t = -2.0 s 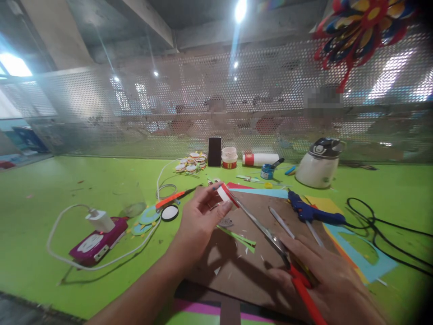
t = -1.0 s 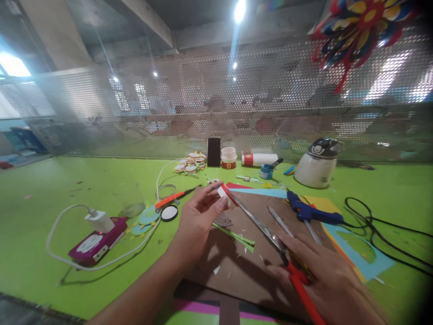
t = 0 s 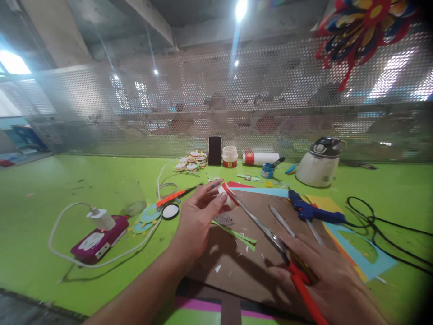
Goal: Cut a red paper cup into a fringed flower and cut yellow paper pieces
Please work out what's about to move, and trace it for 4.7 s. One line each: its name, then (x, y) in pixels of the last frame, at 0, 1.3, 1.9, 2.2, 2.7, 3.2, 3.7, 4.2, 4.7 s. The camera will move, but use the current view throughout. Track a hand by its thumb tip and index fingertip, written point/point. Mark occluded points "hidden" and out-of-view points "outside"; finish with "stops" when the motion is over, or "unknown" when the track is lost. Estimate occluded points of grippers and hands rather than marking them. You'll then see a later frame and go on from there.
left hand: (227, 192)/(224, 181) (228, 195)/(228, 189) (231, 196)/(227, 188) (231, 198)/(229, 188) (227, 194)/(226, 186) stops
right hand: (274, 263)/(271, 239) (273, 265)/(274, 255) (276, 266)/(272, 240) (275, 265)/(272, 245) (276, 262)/(271, 238) (275, 265)/(273, 245) (275, 264)/(275, 252) (275, 264)/(273, 241) (276, 262)/(277, 253)

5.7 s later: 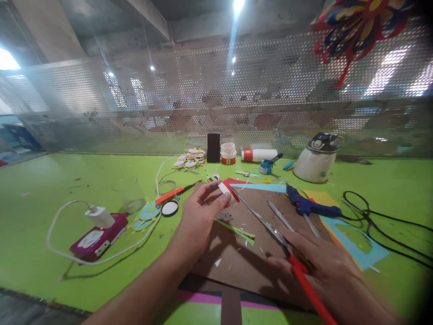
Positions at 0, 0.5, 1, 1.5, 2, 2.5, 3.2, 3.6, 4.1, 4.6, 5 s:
right hand: (273, 256)/(276, 248) (272, 255)/(272, 238) (272, 256)/(275, 245) (272, 256)/(276, 248) (275, 253)/(274, 238) (274, 256)/(272, 236) (275, 258)/(273, 243) (274, 256)/(275, 241) (275, 257)/(272, 238) (275, 258)/(273, 242) (276, 257)/(283, 253)

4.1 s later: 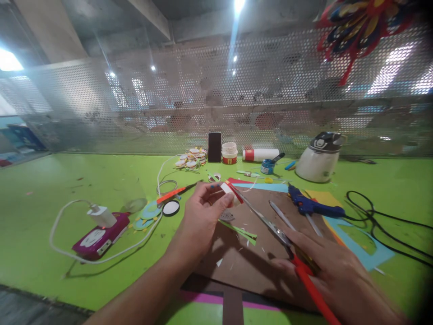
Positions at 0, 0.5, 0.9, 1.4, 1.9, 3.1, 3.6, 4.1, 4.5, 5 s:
right hand: (278, 257)/(274, 238) (278, 259)/(275, 242) (279, 258)/(286, 254) (279, 253)/(276, 239) (281, 256)/(276, 241) (279, 254)/(276, 240) (277, 254)/(273, 231) (277, 255)/(275, 238) (278, 253)/(279, 247) (276, 255)/(274, 234)

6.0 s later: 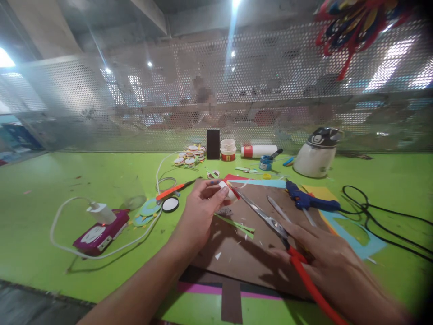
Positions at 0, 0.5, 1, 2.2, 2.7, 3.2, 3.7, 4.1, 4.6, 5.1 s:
right hand: (274, 245)/(274, 232) (272, 248)/(271, 228) (274, 248)/(272, 223) (278, 245)/(271, 223) (276, 247)/(276, 236) (273, 246)/(278, 245) (276, 246)/(282, 250) (273, 247)/(278, 245) (278, 246)/(284, 251) (274, 248)/(279, 247)

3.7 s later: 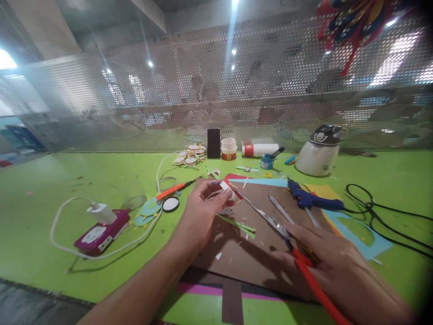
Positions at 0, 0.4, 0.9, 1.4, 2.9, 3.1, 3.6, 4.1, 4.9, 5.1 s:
right hand: (278, 247)/(284, 250) (275, 248)/(279, 245) (280, 246)/(285, 251) (275, 249)/(281, 247) (280, 246)/(283, 240) (278, 245)/(278, 233) (279, 250)/(275, 225) (278, 245)/(276, 231) (281, 243)/(279, 241) (281, 244)/(281, 245)

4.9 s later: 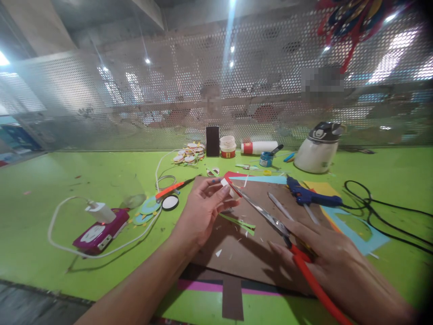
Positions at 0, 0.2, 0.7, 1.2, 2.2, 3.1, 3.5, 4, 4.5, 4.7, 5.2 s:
right hand: (281, 240)/(279, 237) (281, 240)/(280, 241) (281, 241)/(279, 240) (283, 242)/(278, 240) (277, 243)/(277, 233) (277, 246)/(281, 234) (281, 247)/(276, 222) (280, 243)/(276, 222) (283, 242)/(275, 230) (284, 239)/(276, 231) (280, 241)/(277, 234)

